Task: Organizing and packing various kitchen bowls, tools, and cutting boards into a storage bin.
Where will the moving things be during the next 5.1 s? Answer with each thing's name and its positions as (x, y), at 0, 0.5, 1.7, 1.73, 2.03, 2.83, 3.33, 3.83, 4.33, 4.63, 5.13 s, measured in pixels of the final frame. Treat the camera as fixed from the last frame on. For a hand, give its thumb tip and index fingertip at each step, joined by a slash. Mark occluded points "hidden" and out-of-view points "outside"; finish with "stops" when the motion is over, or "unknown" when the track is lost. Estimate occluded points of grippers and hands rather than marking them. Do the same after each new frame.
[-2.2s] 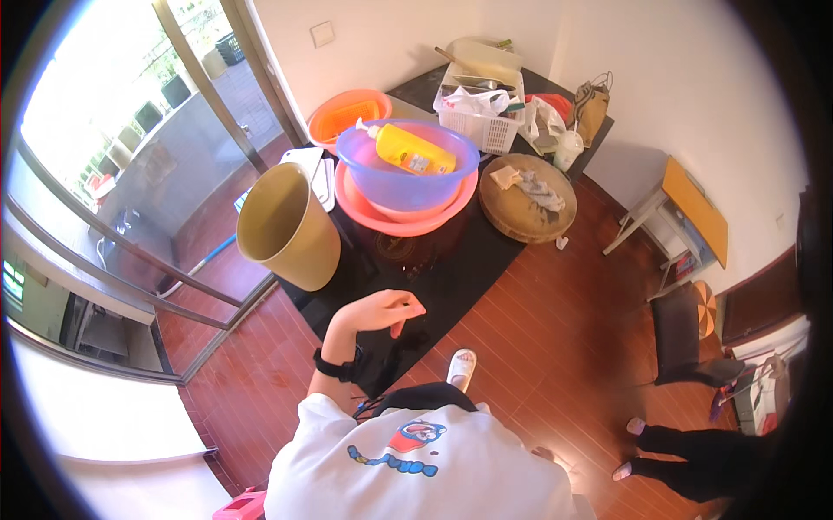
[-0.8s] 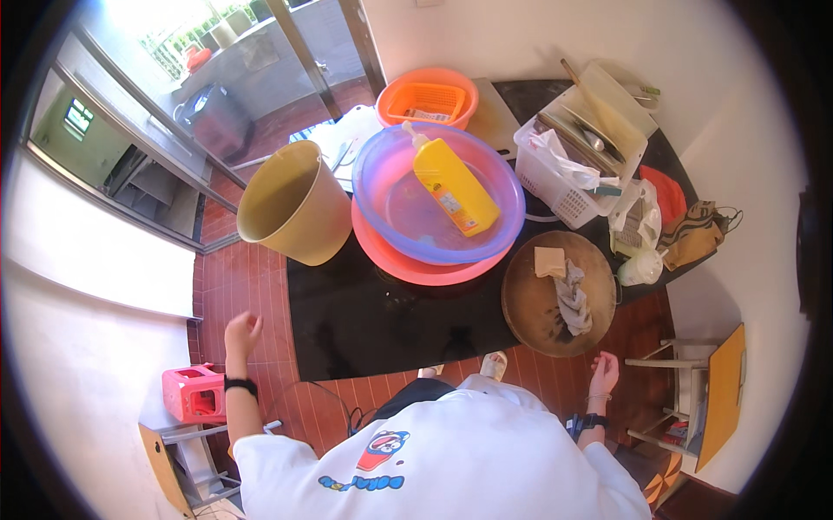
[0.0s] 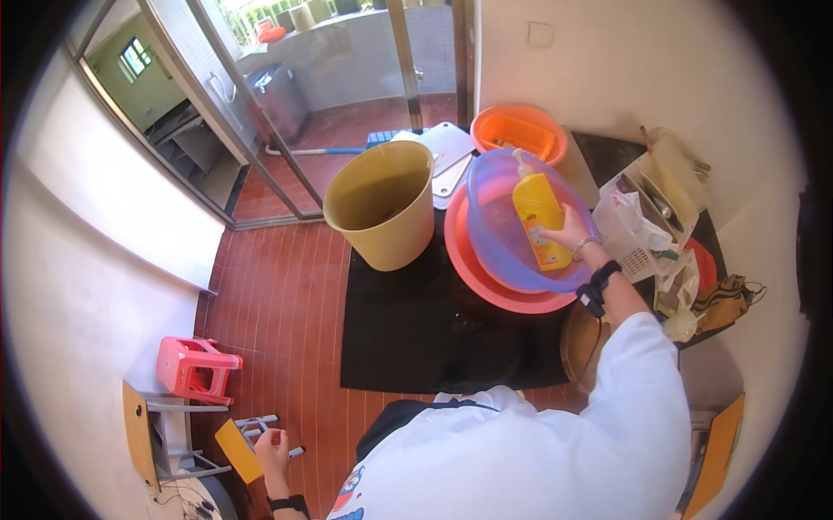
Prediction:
yellow dish soap pump bottle: (540, 218) (539, 221) (499, 234) (480, 253) (385, 338) (371, 332) stops
translucent purple basin: (531, 224) (531, 224) (531, 224) (531, 224) (531, 224) (526, 223) (651, 286) (625, 320) (529, 235) (517, 245) (513, 258)
large pink basin: (501, 266) (501, 266) (501, 266) (501, 266) (501, 266) (501, 266) (501, 266) (501, 266) (501, 266) (501, 266) (515, 251)
round pink colander: (519, 241) (519, 241) (519, 241) (519, 241) (519, 241) (519, 241) (514, 238) (510, 184) (544, 240) (511, 251) (513, 264)
left hand: (282, 435)/(280, 436) (293, 454)/(291, 453) (403, 364)/(346, 299) (410, 365)/(349, 294) (395, 364)/(377, 320) (401, 375)/(392, 354) (503, 285)/(510, 275) (514, 222)/(511, 220) (513, 290)/(525, 285) (502, 293)/(512, 282) (489, 335)/(498, 318)
right hand: (540, 236)/(562, 204) (627, 199)/(612, 188) (501, 252)/(534, 180) (476, 278)/(504, 206) (385, 360)/(388, 313) (570, 277)/(568, 279) (669, 382)/(667, 373) (653, 398)/(649, 395) (586, 294)/(578, 294) (553, 304)/(553, 298) (597, 273)/(596, 272)

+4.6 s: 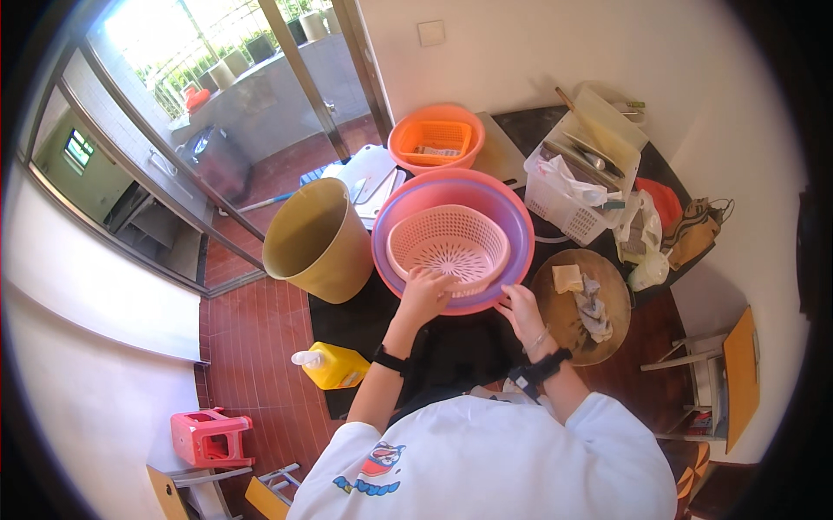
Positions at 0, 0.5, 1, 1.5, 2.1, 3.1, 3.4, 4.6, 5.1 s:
translucent purple basin: (453, 242) (452, 254) (451, 287) (458, 300) stops
large pink basin: (453, 237) (447, 243) (449, 275) (451, 293) stops
round pink colander: (448, 250) (454, 260) (451, 290) (456, 302) stops
salmon-orange basin: (436, 139) (436, 139) (436, 139) (440, 144) (458, 158) (536, 209) (522, 208) (511, 204) (537, 194)
orange rectangular basket: (435, 140) (435, 140) (435, 140) (435, 140) (458, 160) (384, 364) (306, 417) (385, 385) (377, 387)
left hand: (449, 292)/(455, 279) (453, 334)/(456, 317) (447, 373)/(453, 355) (463, 382)/(464, 367) (456, 292)/(450, 273) (381, 429)/(383, 411) (319, 484)/(312, 466) (416, 416)/(414, 408) (416, 308)/(402, 298)
right hand: (505, 288)/(504, 282) (539, 244)/(538, 243) (492, 171)/(495, 175) (468, 162)/(469, 165) (531, 208)/(526, 199) (587, 269)/(589, 257) (579, 263)/(580, 252) (581, 259)/(582, 247) (601, 268)/(602, 254)

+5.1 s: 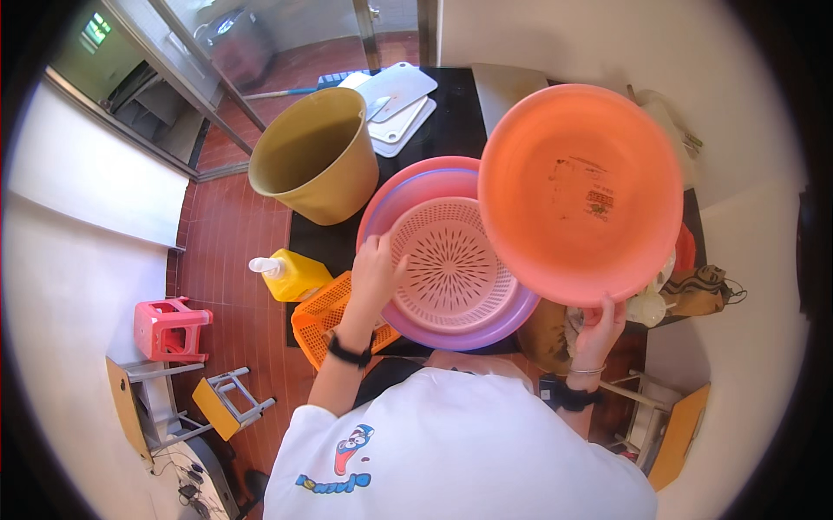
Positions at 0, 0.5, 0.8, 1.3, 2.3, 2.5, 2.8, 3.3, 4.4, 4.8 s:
translucent purple basin: (450, 260) (450, 260) (450, 260) (450, 260) (444, 257) (451, 254) (446, 248) (461, 246) (493, 260) (493, 260)
large pink basin: (446, 250) (446, 250) (446, 250) (446, 250) (448, 250) (452, 245) (451, 241) (467, 241) (510, 266) (510, 266)
round pink colander: (449, 265) (434, 238) (366, 218) (347, 232) (471, 252) stops
salmon-orange basin: (581, 195) (604, 213) (552, 207) (460, 262) (471, 253) stops
brown paper bag: (696, 291) (696, 291) (696, 291) (696, 291) (696, 291) (696, 291) (696, 291) (696, 291) (701, 291) (723, 306)
left hand: (405, 260)/(394, 244) (368, 231)/(356, 221) (265, 258)/(257, 244) (231, 297)/(223, 283) (383, 281)/(354, 266) (392, 277)/(360, 262) (390, 265)/(353, 254) (432, 272)/(390, 262) (688, 308)/(696, 273) (711, 324)/(719, 303)
right hand: (608, 296)/(615, 283) (622, 312)/(628, 301) (594, 301)/(595, 290) (518, 290)/(526, 285) (501, 306)/(511, 296) (510, 317)/(520, 307) (532, 369)/(538, 359) (616, 436)/(619, 431) (703, 352)/(704, 347) (727, 315)/(733, 284)

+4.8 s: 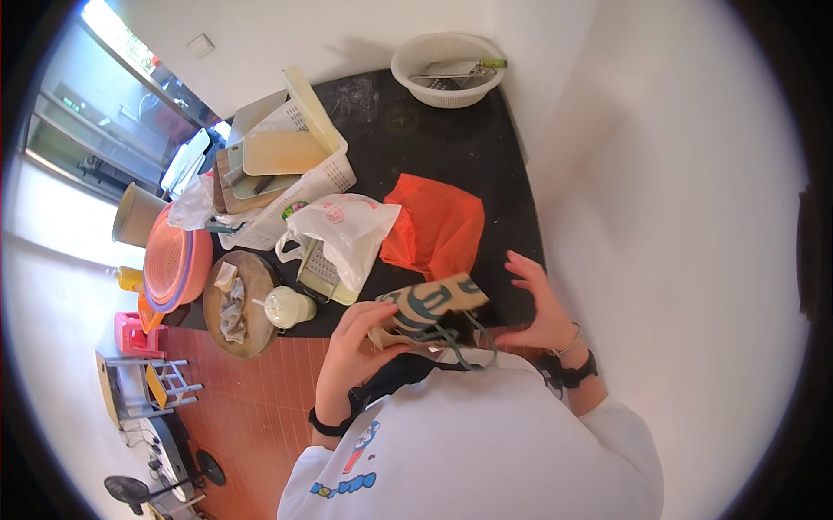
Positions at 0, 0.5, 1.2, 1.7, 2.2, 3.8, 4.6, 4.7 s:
brown paper bag: (429, 313) (550, 244) (546, 202) (541, 235) (541, 232) (564, 210) stops
round white colander: (448, 70) (448, 70) (448, 70) (450, 65) (446, 74) (190, 427) (153, 416) (149, 412)
green-handled cleaver and metal grater: (456, 71) (456, 71) (456, 71) (456, 71) (451, 80) (197, 423) (158, 414) (154, 409)
left hand: (404, 344)/(395, 307) (477, 294)/(471, 257) (400, 153)/(393, 151) (442, 96)/(443, 107) (428, 115)/(430, 117) (263, 480)/(262, 462) (210, 469)/(213, 458) (205, 465)/(208, 455)
right hand: (502, 331)/(513, 267) (585, 258)/(596, 238) (571, 217)/(578, 207) (560, 272)/(573, 251) (559, 260)/(569, 249) (436, 266)/(468, 239) (167, 291)/(167, 276) (171, 287)/(174, 271)

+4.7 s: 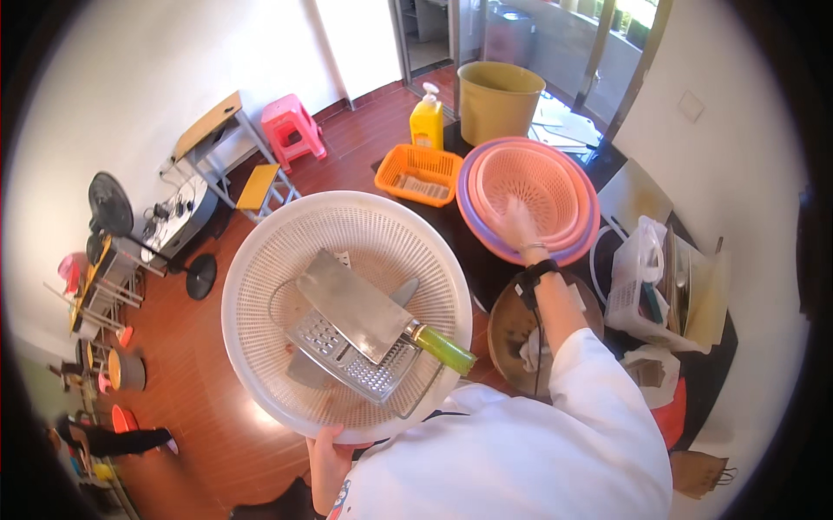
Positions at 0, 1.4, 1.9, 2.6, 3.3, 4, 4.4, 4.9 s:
round pink colander: (526, 192) (647, 313) (622, 296) (610, 294) (531, 204) (563, 198) (641, 145) (707, 213)
salmon-orange basin: (527, 198) (527, 198) (527, 198) (527, 198) (528, 216) (562, 205) (606, 157) (669, 199)
round white colander: (348, 316) (525, 170) (529, 183) (501, 122) (430, 102) (444, 114) (456, 113) (537, 186)
green-handled cleaver and metal grater: (359, 321) (533, 183) (533, 196) (504, 141) (433, 118) (446, 136) (458, 138) (542, 205)
left hand: (335, 431)/(331, 405) (479, 197)/(485, 204) (483, 210)/(483, 218) (424, 132)/(428, 144) (341, 128)/(349, 142) (347, 130)/(358, 145) (351, 125)/(371, 140) (490, 196)/(491, 205)
right hand: (492, 212)/(507, 204) (622, 353)/(624, 356) (604, 333)/(604, 336) (568, 322)/(575, 320) (483, 249)/(497, 241) (529, 215)/(532, 212) (611, 195)/(628, 193) (668, 251)/(684, 252)

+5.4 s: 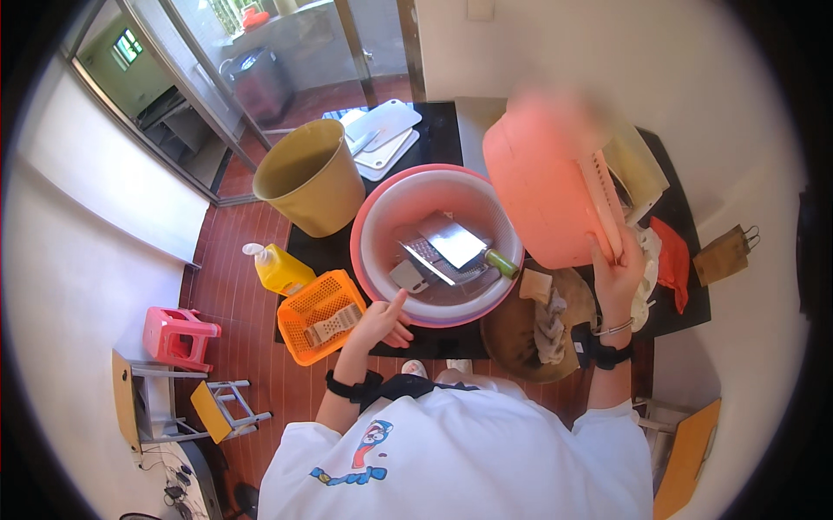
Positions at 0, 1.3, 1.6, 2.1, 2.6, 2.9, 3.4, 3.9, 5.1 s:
round pink colander: (604, 175) (598, 182) (610, 187) (626, 196) (654, 198) (661, 198) (692, 205) (720, 272) (711, 266)
salmon-orange basin: (549, 185) (556, 212) (566, 219) (581, 226) (600, 230) (602, 226) (630, 223) (654, 266) (645, 283)
green-handled cleaver and metal grater: (452, 247) (452, 247) (453, 237) (458, 237) (449, 236) (451, 241) (434, 193) (487, 131) (496, 143)
left hand: (404, 293)/(407, 319) (489, 260)/(485, 261) (473, 246)/(483, 245) (483, 245)/(502, 239) (475, 228)/(483, 234) (453, 243)/(463, 251) (436, 213)/(448, 227) (497, 134)/(495, 140) (470, 217)/(452, 207)
right hand: (593, 242)/(606, 228) (597, 281)/(616, 271) (608, 292)/(623, 284) (621, 303)/(633, 296) (641, 309)/(650, 302) (643, 302)/(652, 293) (665, 305)/(675, 289) (664, 362)/(681, 358) (654, 372)/(677, 368)

